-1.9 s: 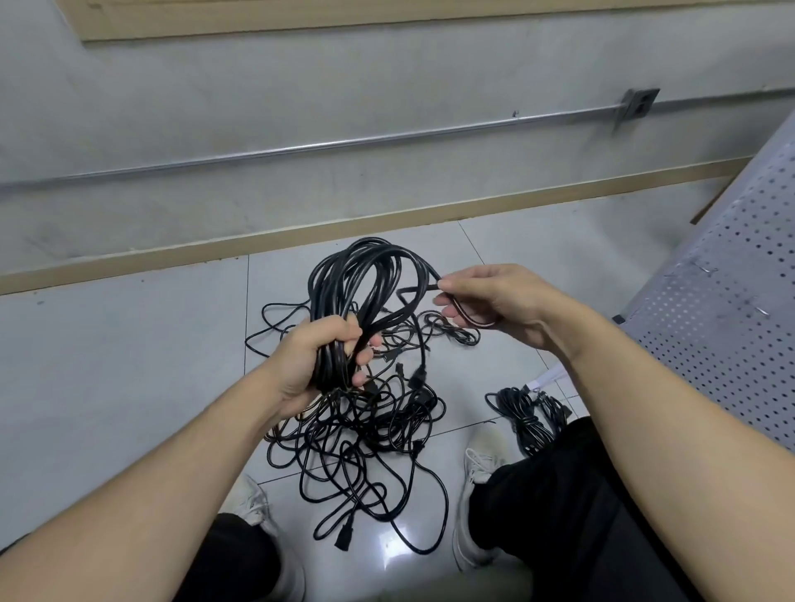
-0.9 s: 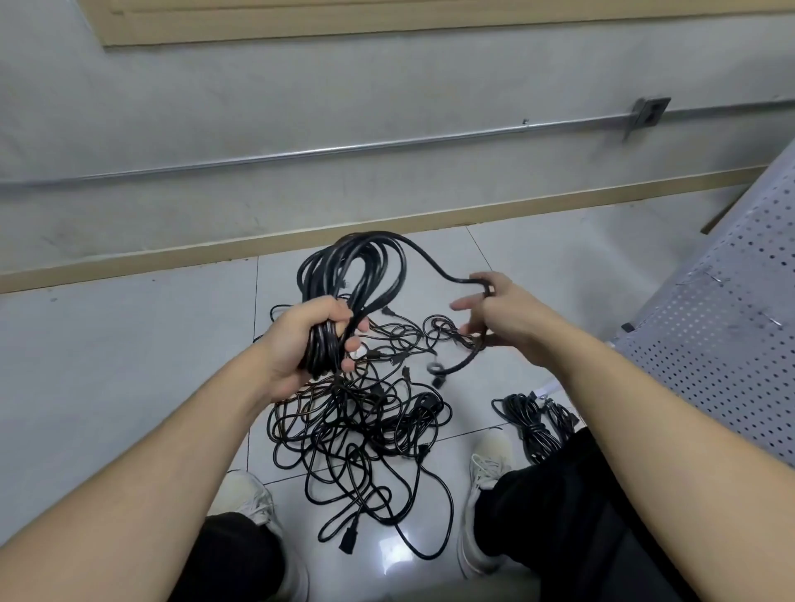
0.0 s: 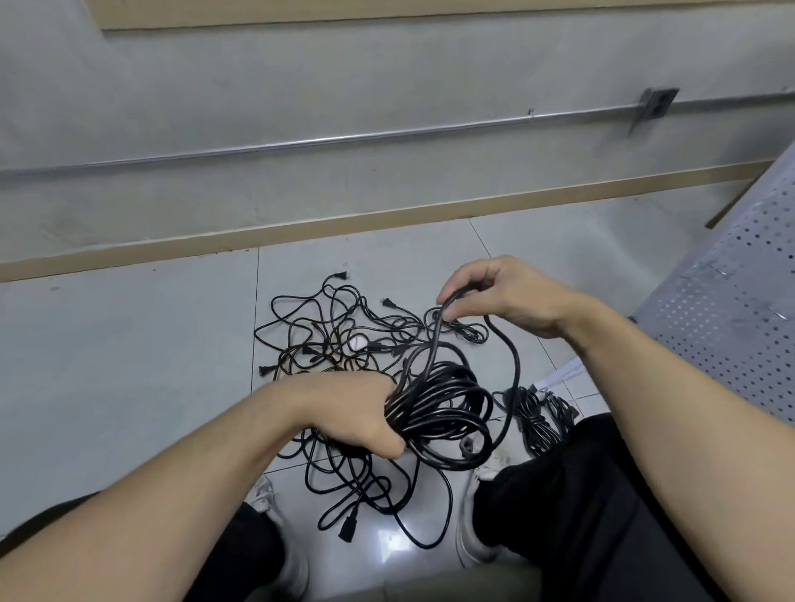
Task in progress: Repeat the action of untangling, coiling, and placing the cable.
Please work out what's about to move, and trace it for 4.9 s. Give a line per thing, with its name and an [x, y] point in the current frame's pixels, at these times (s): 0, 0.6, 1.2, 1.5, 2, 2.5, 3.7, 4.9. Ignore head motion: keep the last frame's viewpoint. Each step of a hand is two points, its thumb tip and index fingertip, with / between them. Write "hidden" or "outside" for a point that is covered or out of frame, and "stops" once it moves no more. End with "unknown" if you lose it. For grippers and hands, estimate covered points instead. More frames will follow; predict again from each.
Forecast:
coiled black power cable: [435, 400] [380, 301] [378, 302] [388, 303] [348, 274] [428, 397] [333, 304] [401, 335]
left hand: [397, 447]/[378, 427] [393, 354]/[367, 360] [390, 345]/[385, 353] [401, 339]/[373, 295] [351, 281]/[343, 281] [401, 347]/[375, 389] [291, 292]/[299, 311] [366, 308]/[364, 302]
right hand: [447, 321]/[444, 305] [402, 335]/[398, 343] [394, 281]/[413, 301] [414, 265]/[431, 287] [395, 331]/[416, 348] [395, 323]/[406, 311] [388, 354]/[400, 360] [412, 339]/[404, 344]

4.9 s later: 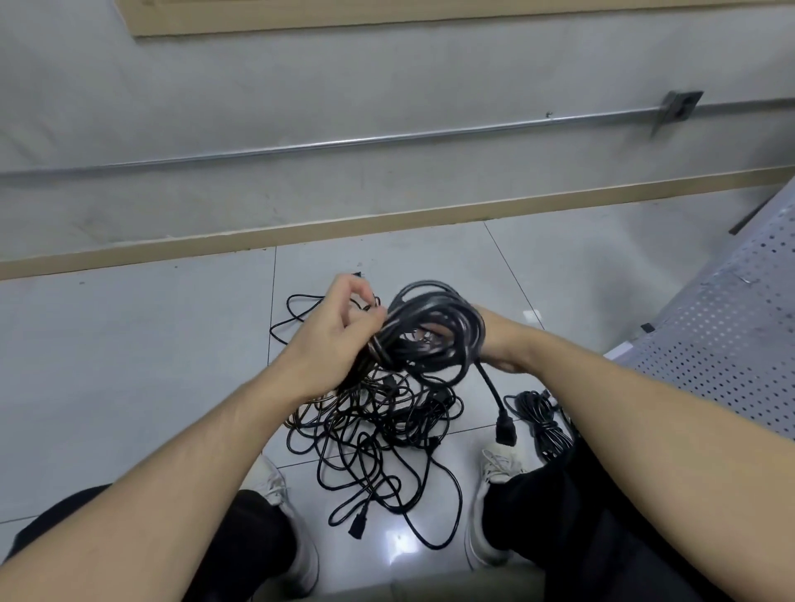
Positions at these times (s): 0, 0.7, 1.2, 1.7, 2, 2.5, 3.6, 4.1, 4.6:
coiled black power cable: [416, 335] [406, 373] [441, 394] [391, 314] [372, 313] [360, 295] [387, 316] [403, 327] [410, 333]
left hand: [383, 308]/[381, 301] [385, 341]/[387, 354] [435, 369]/[427, 372] [365, 295]/[366, 310] [349, 302]/[375, 323] [351, 267]/[387, 302] [395, 290]/[379, 321] [397, 290]/[400, 305] [409, 299]/[404, 312]
right hand: [427, 340]/[419, 345] [409, 351]/[415, 345] [415, 339]/[428, 331] [419, 324]/[430, 343] [415, 290]/[420, 282] [414, 283]/[402, 281] [412, 331]/[391, 302] [408, 293]/[396, 313] [417, 301]/[406, 315]

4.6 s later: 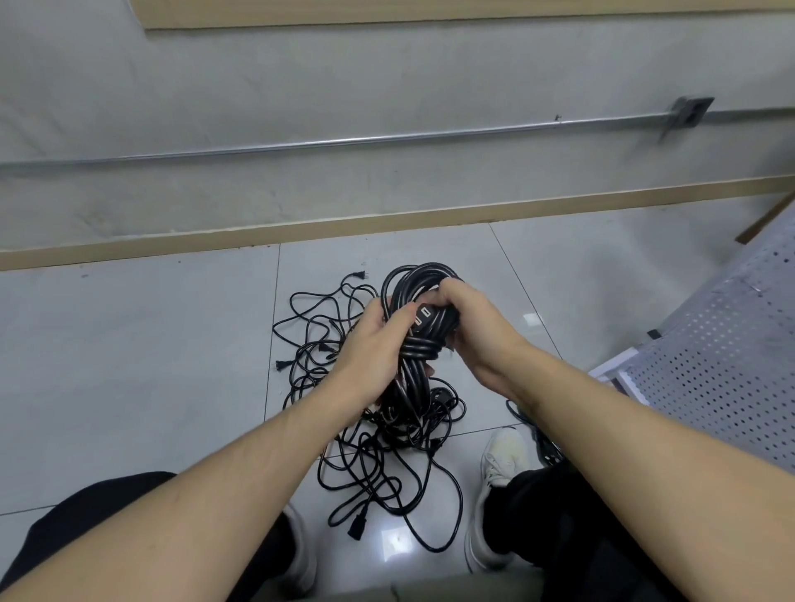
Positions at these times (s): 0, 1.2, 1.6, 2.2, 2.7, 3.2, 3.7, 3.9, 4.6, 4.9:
coiled black power cable: [420, 335] [416, 333] [403, 328] [387, 304] [464, 302] [559, 372] [585, 433] [585, 434] [584, 420] [584, 420]
left hand: [419, 301]/[414, 314] [426, 299]/[422, 310] [416, 296]/[411, 316] [381, 249]/[382, 272] [456, 261]/[462, 282] [548, 328]/[545, 344] [548, 410]/[546, 415] [546, 416]/[544, 424] [468, 385]/[468, 391] [429, 396]/[428, 403]
right hand: [429, 302]/[416, 316] [413, 292]/[432, 267] [416, 306]/[413, 347] [421, 312]/[416, 332] [486, 316]/[479, 295] [550, 390]/[577, 375] [583, 449]/[602, 441] [580, 443]/[604, 424] [499, 402]/[503, 389] [460, 406]/[461, 396]

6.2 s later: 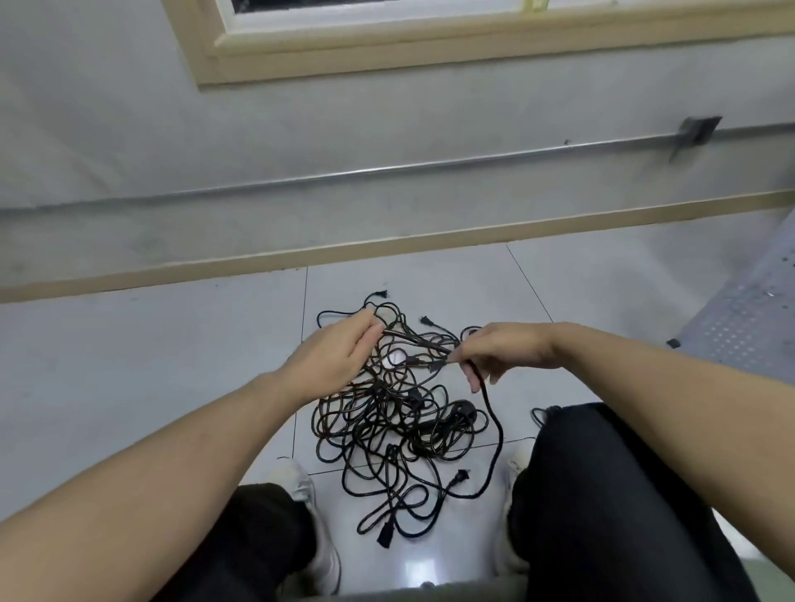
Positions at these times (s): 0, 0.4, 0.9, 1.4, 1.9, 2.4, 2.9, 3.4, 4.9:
long loose black power cable: [478, 379] [361, 326] [353, 344] [343, 339] [363, 325] [346, 307] [355, 334] [327, 337] [339, 325]
left hand: [380, 325]/[372, 342] [337, 335]/[345, 332] [288, 295]/[290, 300] [296, 304]/[299, 290] [358, 299]/[341, 330] [306, 285]/[308, 314] [309, 299]/[268, 331] [309, 299]/[271, 339] [348, 352]/[352, 330]
right hand: [446, 358]/[470, 374] [379, 330]/[402, 353] [402, 392]/[440, 413] [366, 333]/[391, 349] [352, 339]/[383, 363] [377, 303]/[387, 325] [386, 358]/[420, 380] [330, 351]/[368, 361] [347, 336]/[369, 360]

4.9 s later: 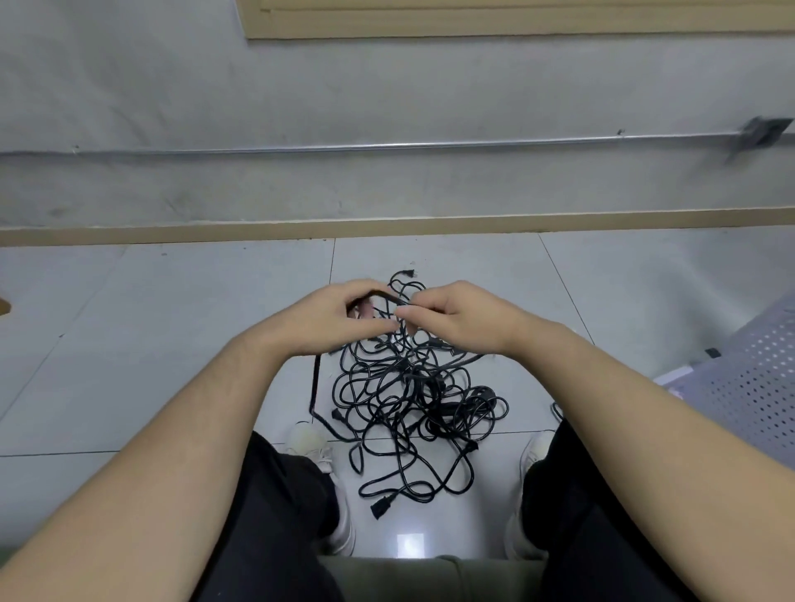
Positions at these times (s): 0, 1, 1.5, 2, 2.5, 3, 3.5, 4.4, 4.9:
long loose black power cable: [391, 298] [432, 281] [431, 246] [423, 301] [442, 269] [425, 270] [406, 301] [416, 262] [453, 290]
left hand: [403, 325]/[405, 304] [405, 287]/[395, 315] [462, 371]/[453, 356] [416, 282]/[430, 297] [462, 365]/[463, 335] [441, 290]/[451, 318] [395, 245]/[425, 283] [367, 238]/[392, 250] [447, 322]/[458, 340]
right hand: [402, 309]/[420, 335] [430, 300]/[462, 328] [439, 261]/[464, 292] [436, 350]/[421, 351] [435, 281]/[434, 308] [450, 271]/[432, 320] [416, 330]/[412, 347] [416, 333]/[418, 341] [477, 244]/[451, 260]

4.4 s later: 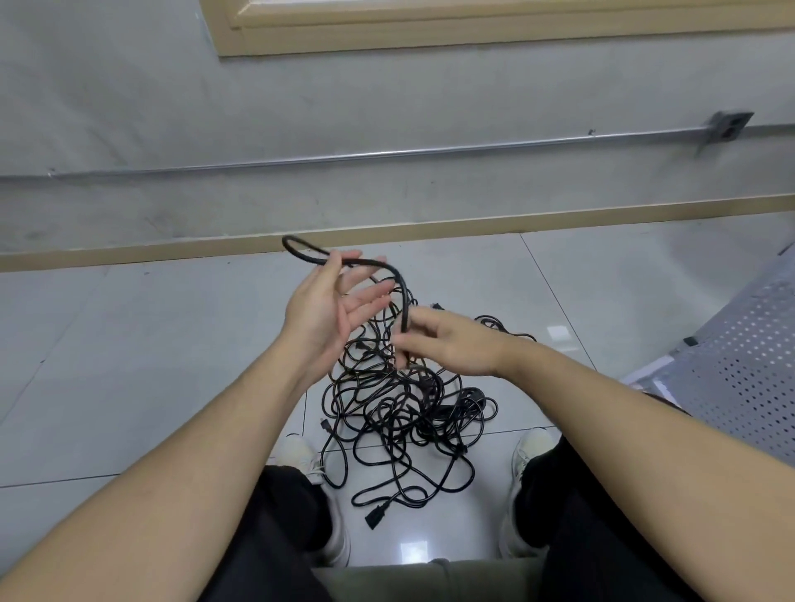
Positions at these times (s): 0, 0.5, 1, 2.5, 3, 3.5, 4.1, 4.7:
long loose black power cable: [388, 268] [425, 294] [384, 288] [343, 294] [317, 288] [293, 280] [328, 314] [354, 275]
left hand: [337, 248]/[363, 257] [422, 326]/[434, 343] [350, 272]/[364, 276] [282, 250]/[294, 258] [228, 260]/[238, 264] [276, 263]/[294, 270] [256, 269]/[270, 303] [286, 263]/[288, 291]
right hand: [391, 338]/[393, 345] [445, 248]/[421, 265] [392, 345]/[395, 372] [413, 361]/[413, 363] [369, 322]/[374, 348] [299, 274]/[317, 296] [373, 319]/[405, 338] [403, 335]/[421, 354]

